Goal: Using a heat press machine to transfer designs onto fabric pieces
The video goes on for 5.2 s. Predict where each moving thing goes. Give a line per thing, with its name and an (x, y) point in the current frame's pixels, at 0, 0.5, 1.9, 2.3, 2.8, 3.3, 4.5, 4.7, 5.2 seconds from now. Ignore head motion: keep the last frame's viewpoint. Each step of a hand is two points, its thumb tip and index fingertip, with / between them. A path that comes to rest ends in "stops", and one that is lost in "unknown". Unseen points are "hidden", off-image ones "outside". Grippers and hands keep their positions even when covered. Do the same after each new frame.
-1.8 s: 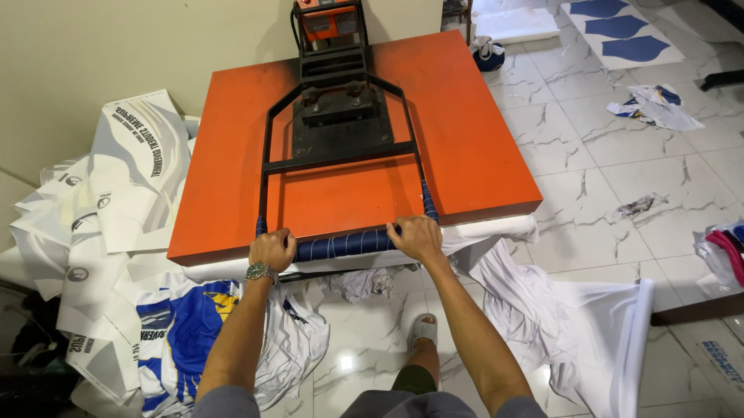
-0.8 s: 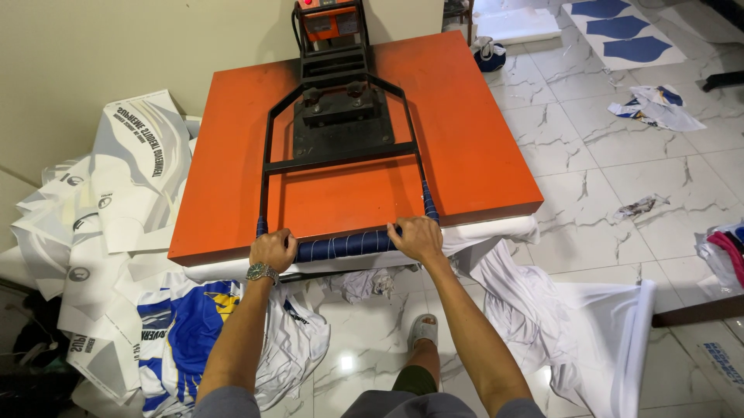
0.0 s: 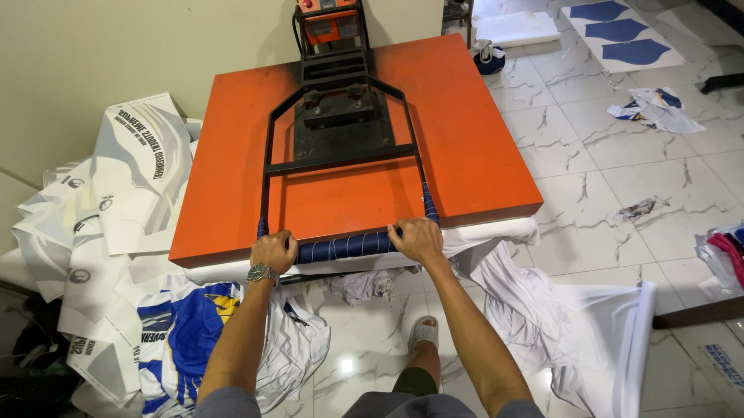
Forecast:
left hand: (293, 238)/(288, 245) (292, 238)/(289, 245) (292, 237)/(287, 246) (292, 238)/(288, 246) (293, 238)/(288, 246) (292, 238)/(288, 245) (293, 237)/(288, 245) (293, 237)/(289, 245) (316, 258)/(292, 259)
right hand: (389, 227)/(400, 234) (388, 227)/(400, 234) (387, 227)/(399, 234) (387, 227)/(400, 235) (388, 227)/(400, 234) (387, 226)/(399, 234) (387, 226)/(399, 233) (387, 226)/(400, 234) (376, 258)/(397, 240)

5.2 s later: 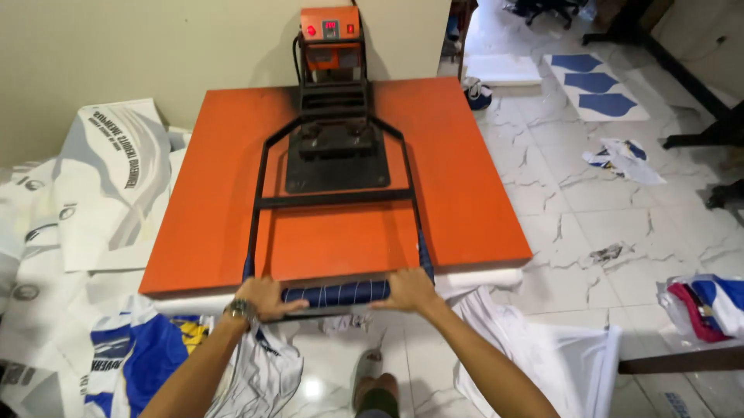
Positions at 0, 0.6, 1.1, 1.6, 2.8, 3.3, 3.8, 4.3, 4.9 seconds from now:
orange heat press top with black lever handle: (336, 190) (332, 171) (326, 168) (330, 185) stops
white fabric with blue and yellow wing print: (465, 281) (465, 281) (465, 281) (465, 281) (465, 281) (465, 281) (465, 281) (368, 379) (357, 355)
white transfer paper sheet: hidden hidden hidden (319, 258) hidden hidden (25, 290) hidden hidden
sliding lower press tray with black handle: hidden hidden (328, 317) (344, 314) (385, 386) (397, 391) (384, 374) (366, 372) (366, 372)
left hand: (305, 303)/(278, 299) (332, 323)/(328, 311) (325, 331)/(320, 310) (332, 383)/(322, 355) unknown
right hand: (369, 306)/(390, 286) (365, 291)/(403, 270) (366, 226)/(392, 207) (343, 366)/(340, 351) outside outside outside outside outside

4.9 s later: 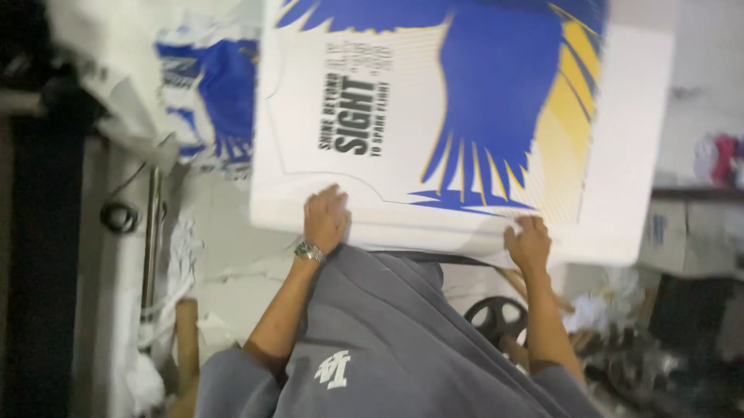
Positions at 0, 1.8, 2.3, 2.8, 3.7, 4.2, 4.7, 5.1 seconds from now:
white fabric with blue and yellow wing print: (453, 110) (325, 48) (287, 82) (274, 71) (217, 64) (235, 55) (263, 62) (283, 70)
left hand: (346, 209)/(344, 192) (240, 181)/(244, 169) (173, 169)/(180, 171) (228, 160)/(235, 159) (167, 168)/(168, 172) (231, 141)/(225, 124) (253, 123)/(251, 106) (274, 136)/(264, 116)
right hand: (508, 227)/(520, 219) outside unknown

